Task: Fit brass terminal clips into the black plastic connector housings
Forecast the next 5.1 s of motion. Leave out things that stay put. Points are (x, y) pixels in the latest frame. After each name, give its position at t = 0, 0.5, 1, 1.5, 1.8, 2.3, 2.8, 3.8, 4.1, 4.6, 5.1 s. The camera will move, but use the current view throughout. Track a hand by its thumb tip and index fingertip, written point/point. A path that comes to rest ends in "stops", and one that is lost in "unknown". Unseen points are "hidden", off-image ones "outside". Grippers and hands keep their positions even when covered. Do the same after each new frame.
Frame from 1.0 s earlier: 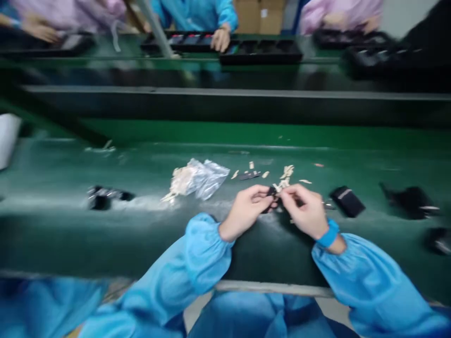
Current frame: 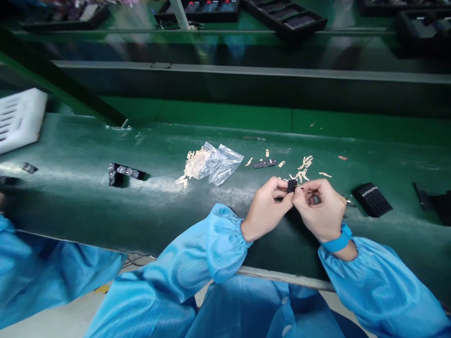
black plastic connector housing: (291, 187) (292, 187) (292, 189) (288, 185) (291, 186) (290, 188) (292, 192) (292, 192) (293, 191) (293, 192) (294, 196)
right hand: (298, 189)/(301, 191) (298, 189)/(301, 191) (300, 187)/(303, 191) (303, 183)/(304, 185) (298, 185)/(302, 189) (299, 182)/(304, 187) (300, 186)/(303, 187) (301, 190)/(301, 187) (301, 189)/(302, 187) (310, 182)/(311, 185) (309, 183)/(310, 188)

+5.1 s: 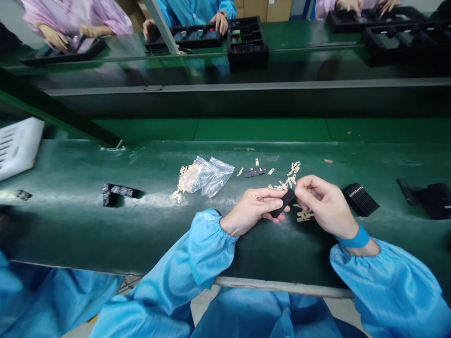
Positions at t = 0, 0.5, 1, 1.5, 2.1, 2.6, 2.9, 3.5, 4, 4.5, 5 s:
black plastic connector housing: (283, 203) (284, 203) (282, 205) (282, 213) (278, 193) (277, 196) (278, 202) (330, 137) stops
black plastic connector housing: (254, 172) (254, 172) (254, 172) (254, 172) (254, 172) (254, 172) (254, 172) (252, 171) (251, 171) (273, 187) (273, 189)
left hand: (286, 204)/(288, 193) (286, 204)/(288, 194) (285, 205)/(289, 196) (288, 210)/(291, 205) (284, 194)/(280, 189) (285, 197)/(282, 191) (283, 196)/(283, 194) (259, 178)/(264, 166) (252, 173)/(258, 160) (268, 183)/(264, 181) (277, 189)/(278, 192)
right hand: (295, 189)/(298, 194) (294, 190)/(298, 195) (293, 202)/(282, 189) (294, 197)/(288, 207) (283, 193)/(285, 188) (295, 181)/(287, 190) (288, 192)/(293, 193) (305, 181)/(305, 183) (306, 212)/(310, 211) (309, 199)/(305, 200) (279, 198)/(283, 196)

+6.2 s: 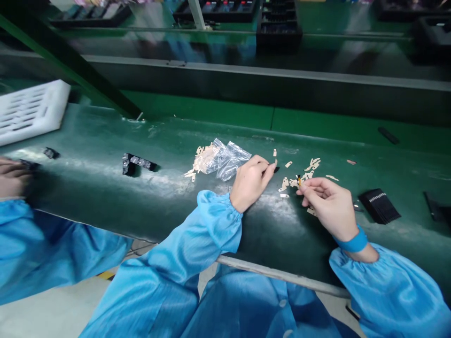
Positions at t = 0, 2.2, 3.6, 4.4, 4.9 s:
black plastic connector housing: (273, 169) (285, 173) (281, 167) (292, 176) (297, 181)
left hand: (273, 169)/(272, 176) (289, 184)/(289, 180) (284, 178)/(286, 177) (292, 195)/(291, 182) (291, 185)/(297, 175)
right hand: (301, 187)/(302, 189) (302, 189)/(300, 186) (306, 183)/(305, 185) (300, 190)/(302, 199) (304, 185)/(307, 187)

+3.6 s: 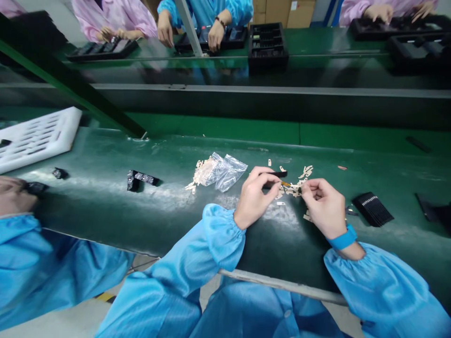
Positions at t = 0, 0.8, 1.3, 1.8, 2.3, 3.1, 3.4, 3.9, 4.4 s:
black plastic connector housing: (276, 175) (286, 182) (291, 187) (295, 188) (296, 189) (296, 189) (296, 189) (296, 190) (289, 191)
small brass terminal clip: (290, 186) (293, 195) hidden hidden hidden hidden hidden hidden hidden
left hand: (279, 185)/(280, 183) (287, 201)/(285, 188) (286, 191)/(291, 181) (295, 195)/(294, 186) (296, 196)/(294, 186) (294, 199)/(295, 187) (295, 199)/(296, 187) (294, 199)/(295, 188) (293, 195)/(286, 191)
right hand: (301, 189)/(300, 190) (294, 196)/(298, 204) (298, 191)/(302, 192) (298, 192)/(307, 194) (297, 192)/(308, 194) (298, 192)/(308, 194) (299, 192)/(308, 194) (299, 191)/(307, 194) (305, 186)/(317, 182)

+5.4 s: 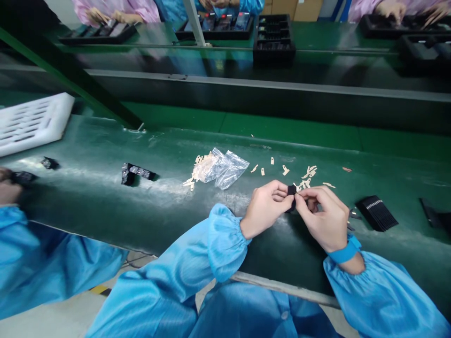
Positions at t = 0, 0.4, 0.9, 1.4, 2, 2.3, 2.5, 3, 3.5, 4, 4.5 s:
black plastic connector housing: (292, 193) (294, 195) (295, 194) (295, 195) (293, 196) (292, 194) (293, 195) (296, 195) (297, 201) (295, 202) (294, 198)
left hand: (295, 199)/(290, 195) (297, 203)/(291, 200) (297, 202)/(292, 198) (295, 201)/(292, 198) (292, 201)/(297, 197) (298, 195)/(294, 192) (301, 196)/(294, 192) (300, 198)/(297, 193) (304, 202)/(298, 194) (301, 199)/(294, 195) (299, 196)/(296, 194)
right hand: (300, 197)/(299, 197) (301, 197)/(304, 203) (302, 198)/(305, 202) (300, 197)/(304, 202) (301, 195)/(303, 197) (307, 190)/(308, 191) (303, 192)/(305, 194) (302, 192)/(308, 197) (306, 197)/(304, 194) (301, 198)/(304, 192) (311, 192)/(309, 189)

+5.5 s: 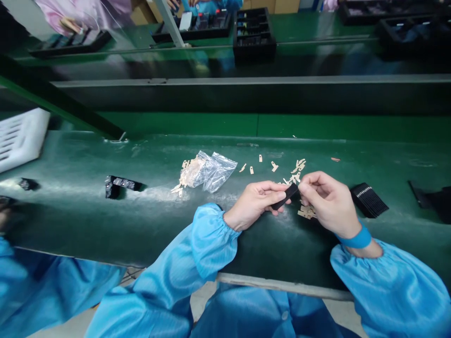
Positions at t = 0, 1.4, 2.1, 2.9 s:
black plastic connector housing: (284, 196) (284, 207) (284, 204) (284, 197)
left hand: (289, 195)/(290, 191) (290, 201)/(290, 202) (290, 199)/(290, 198) (285, 193)/(297, 199)
right hand: (298, 185)/(302, 191) (297, 192)/(290, 204) (296, 189)/(287, 199) (297, 187)/(293, 195)

